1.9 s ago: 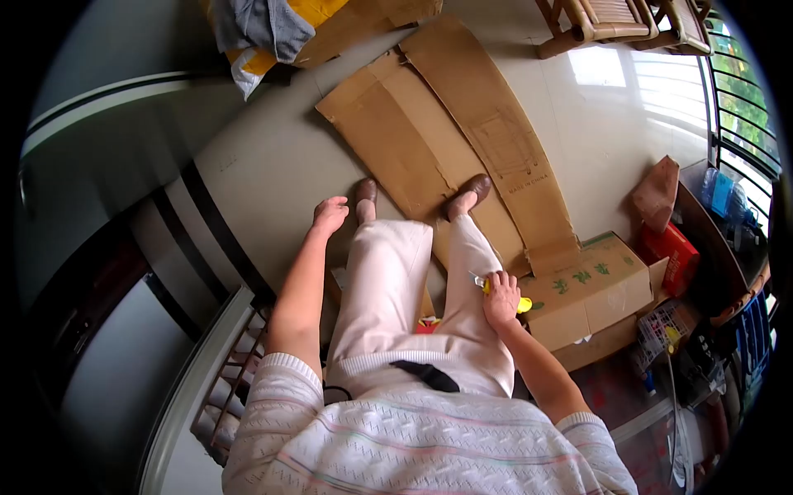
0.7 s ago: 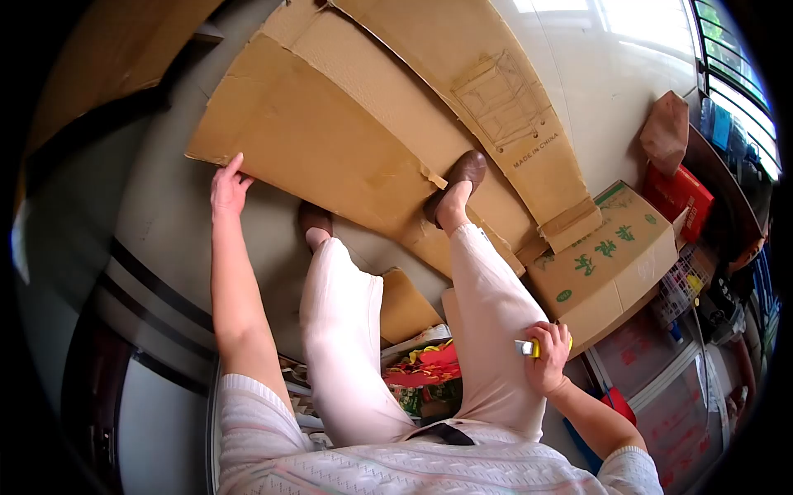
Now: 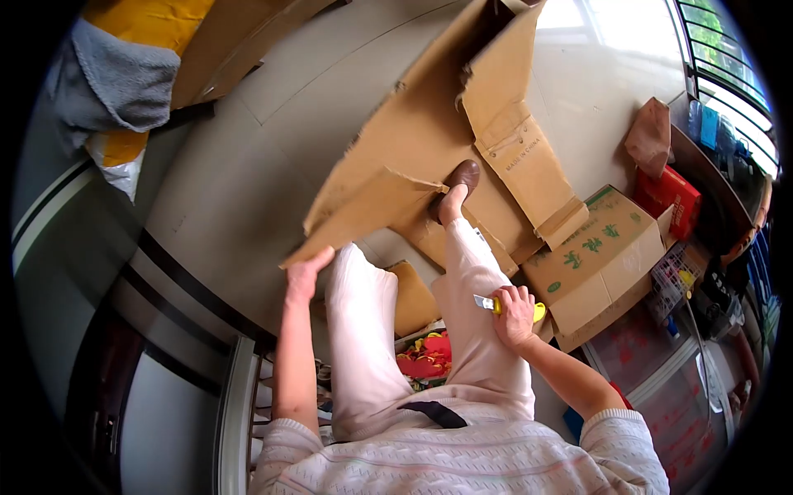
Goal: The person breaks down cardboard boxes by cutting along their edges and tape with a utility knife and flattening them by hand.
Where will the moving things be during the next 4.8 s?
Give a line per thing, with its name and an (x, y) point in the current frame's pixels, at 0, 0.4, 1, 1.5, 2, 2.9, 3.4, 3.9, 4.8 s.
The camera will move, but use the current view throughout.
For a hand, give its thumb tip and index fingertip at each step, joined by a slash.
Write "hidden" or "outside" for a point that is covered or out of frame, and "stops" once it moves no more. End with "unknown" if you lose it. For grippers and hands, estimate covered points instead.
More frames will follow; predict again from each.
large flattened brown cardboard box: (428, 155) (500, 215) (512, 212) (502, 209) (440, 173) (459, 168) (453, 163) (451, 162) (442, 155)
yellow utility knife: (508, 307) (520, 305) (536, 316) (507, 327) (490, 349) (513, 299) (507, 284) (431, 355) (451, 350)
left hand: (328, 249)/(323, 236) (411, 334)/(421, 317) (420, 342)/(430, 322) (399, 363)/(406, 338) (372, 393)/(378, 371) (414, 337)/(429, 314) (430, 289)/(458, 266) (428, 264)/(454, 247) (493, 264)/(501, 213)
right hand: (497, 309)/(495, 296) (498, 309)/(501, 295) (517, 297)/(521, 283) (501, 292)/(503, 292) (466, 320)/(473, 317) (499, 270)/(504, 272) (505, 261)/(508, 261) (422, 352)/(423, 338) (446, 350)/(452, 338)

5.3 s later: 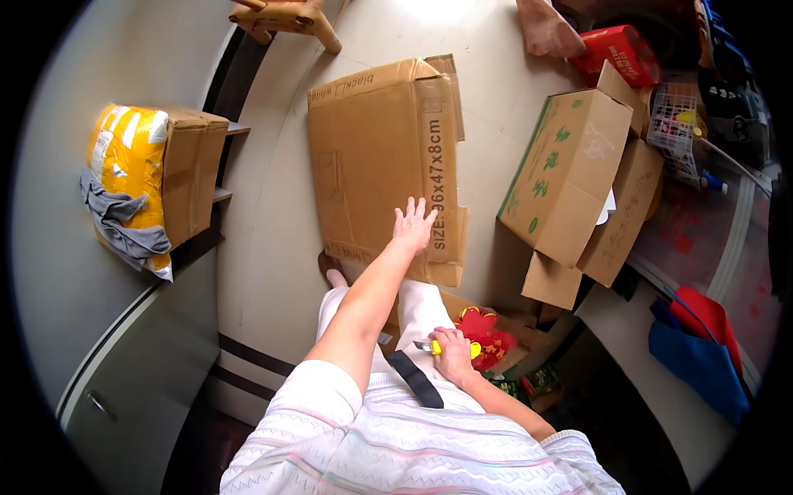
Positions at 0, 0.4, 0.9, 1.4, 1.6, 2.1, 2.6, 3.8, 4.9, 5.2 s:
large flattened brown cardboard box: (384, 167) (381, 162) (401, 158) stops
yellow utility knife: (444, 348) (500, 345) (499, 339) (489, 325) (473, 313) (465, 318) (455, 334) (352, 352) (359, 275) (383, 275)
left hand: (418, 236)/(432, 210) (435, 238)/(445, 212) (445, 245)/(455, 228) (376, 233)/(387, 222) (339, 212)/(353, 203) (313, 185)/(329, 167) (300, 133)/(311, 119) (282, 156)/(303, 145) (333, 160)/(338, 152) (364, 148)/(366, 150)
right hand: (437, 352)/(432, 338) (496, 347)/(496, 337) (492, 342)/(495, 334) (481, 327)/(483, 320) (466, 314)/(468, 307) (455, 318)/(458, 310) (446, 335)/(449, 327) (344, 344)/(352, 343) (353, 273)/(361, 271) (377, 267)/(387, 263)

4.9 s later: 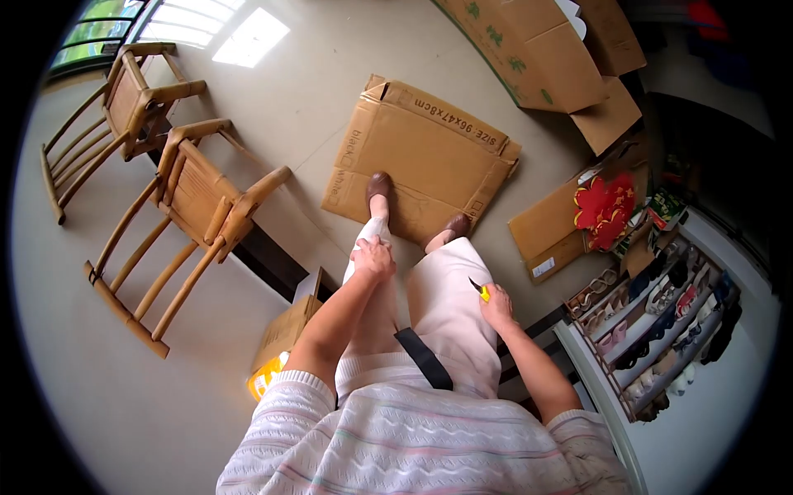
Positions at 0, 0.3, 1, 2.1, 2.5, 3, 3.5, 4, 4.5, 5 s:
large flattened brown cardboard box: (421, 163) (421, 163) (424, 165) (419, 163) (421, 166) (421, 180) (420, 185) (407, 177) stops
yellow utility knife: (484, 293) (498, 270) (521, 248) (485, 149) (487, 155) (483, 173) (481, 177) stops
left hand: (391, 263)/(386, 250) (394, 222)/(396, 216) (450, 116)/(451, 108) (448, 118)/(440, 119) (440, 139)/(442, 123) (441, 160)/(432, 153) (436, 167)/(431, 157) (361, 100)/(359, 102) (377, 140)/(384, 124) (371, 148)/(373, 141)
right hand: (480, 297)/(483, 289) (490, 269)/(492, 260) (519, 243)/(520, 238) (479, 150)/(478, 135) (481, 158)/(480, 141) (475, 177)/(476, 167) (474, 182)/(475, 175) stops

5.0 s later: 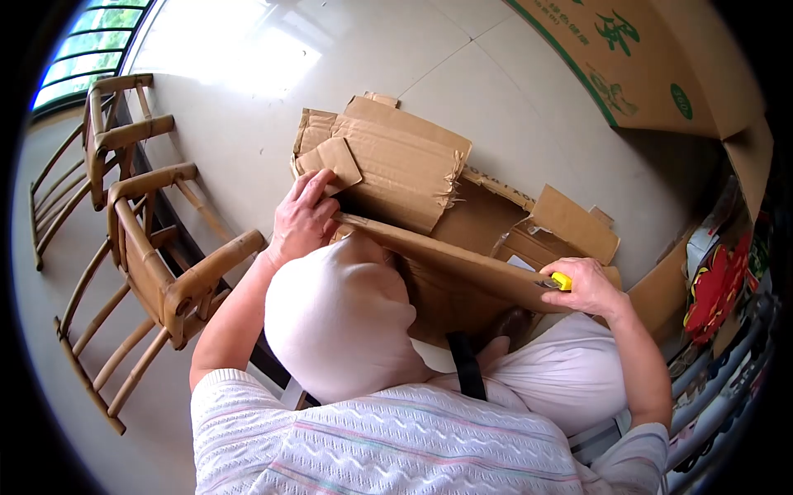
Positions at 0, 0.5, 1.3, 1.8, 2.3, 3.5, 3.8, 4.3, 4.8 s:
large flattened brown cardboard box: (440, 254) (427, 247) (436, 243) (441, 244) (437, 238) (425, 247) stops
yellow utility knife: (561, 282) (449, 142) (452, 159) (448, 132) (497, 215) (478, 270) (476, 274) (472, 285) (473, 265)
left hand: (331, 222)/(332, 209) (331, 226)/(331, 212) (351, 224)/(354, 199) (354, 234)/(347, 213) (336, 209)/(343, 190) (320, 209)/(317, 212) (313, 207)/(319, 197) (364, 148)/(363, 146) (356, 144)/(360, 146)
right hand: (547, 297)/(547, 275) (426, 169)/(436, 148) (434, 160)/(450, 151) (433, 136)/(449, 129) (471, 219)/(480, 203) (463, 291)/(460, 264) (459, 297)/(457, 269) (454, 305)/(453, 278) (448, 277)/(458, 266)

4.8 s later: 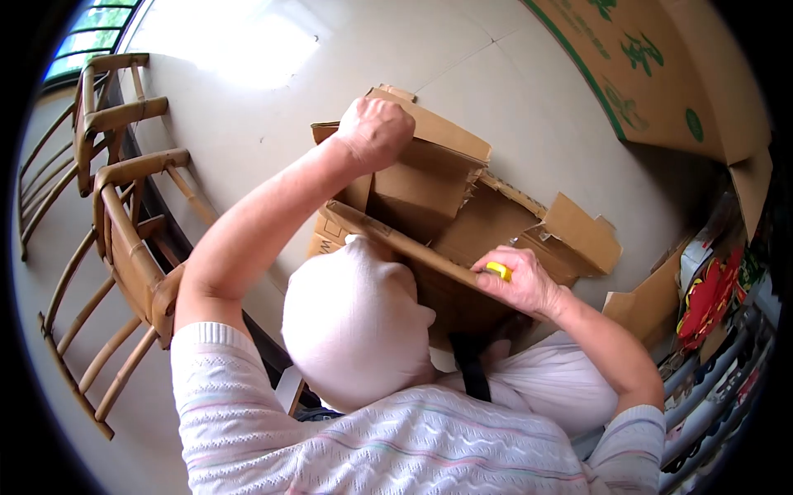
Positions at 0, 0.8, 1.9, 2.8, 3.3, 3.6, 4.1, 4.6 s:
large flattened brown cardboard box: (446, 254) (441, 266) (444, 253) (443, 271) (436, 248) (434, 236) (434, 246) (448, 218)
yellow utility knife: (498, 271) (414, 219) (419, 218) (416, 245) (435, 214) (481, 223) (458, 239) (491, 170)
left hand: (380, 137)/(384, 140) (339, 237)/(351, 224) (370, 185)/(377, 163) (325, 198)/(353, 181) (329, 181)/(354, 173) (333, 175)/(359, 165) (352, 234)/(370, 183) (359, 156)/(372, 123)
right hand: (474, 283)/(480, 271) (401, 226)/(393, 200) (417, 223)/(412, 210) (410, 252)/(404, 240) (429, 221)/(426, 210) (455, 238)/(463, 202) (442, 254)/(449, 235) (467, 183)/(480, 169)

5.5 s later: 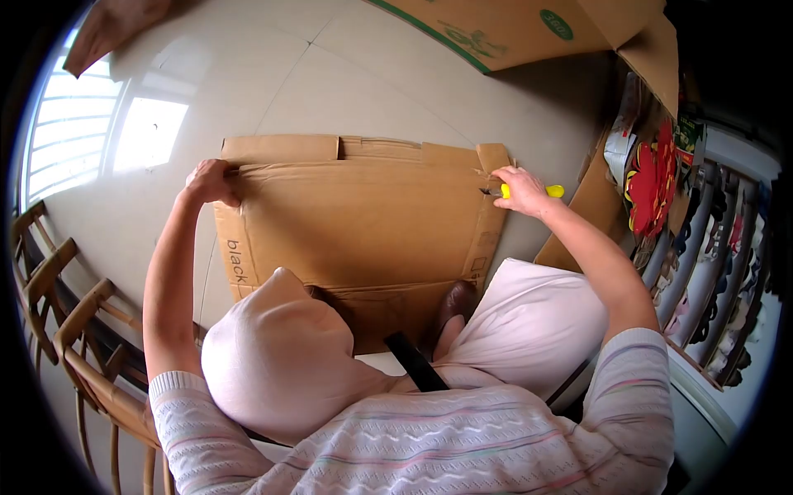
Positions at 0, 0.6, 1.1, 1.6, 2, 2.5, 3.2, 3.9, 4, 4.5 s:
large flattened brown cardboard box: (365, 235) (391, 244) (406, 285) (385, 260) (390, 268) (406, 262) (386, 263) (373, 261) (370, 258) (369, 255)
yellow utility knife: (515, 191) (536, 216) (544, 254) (529, 231) (537, 270) (535, 267) (534, 263) (531, 256) (531, 254) (529, 250)
left hand: (234, 204)/(231, 171) (389, 229)/(408, 190) (413, 280)/(425, 263) (443, 260)/(416, 238) (448, 205)/(457, 174) (462, 167)/(453, 144) (448, 184)/(444, 187) (295, 209)/(308, 172) (296, 217)/(302, 198) (302, 182)/(290, 169)
right hand: (497, 202)/(495, 174) (519, 228)/(523, 210) (530, 274)/(529, 249) (523, 255)/(523, 233) (528, 292)/(527, 273) (527, 289)/(528, 270) (527, 287)/(528, 266) (527, 284)/(527, 261) (528, 281)/(529, 257) (527, 277)/(528, 253)

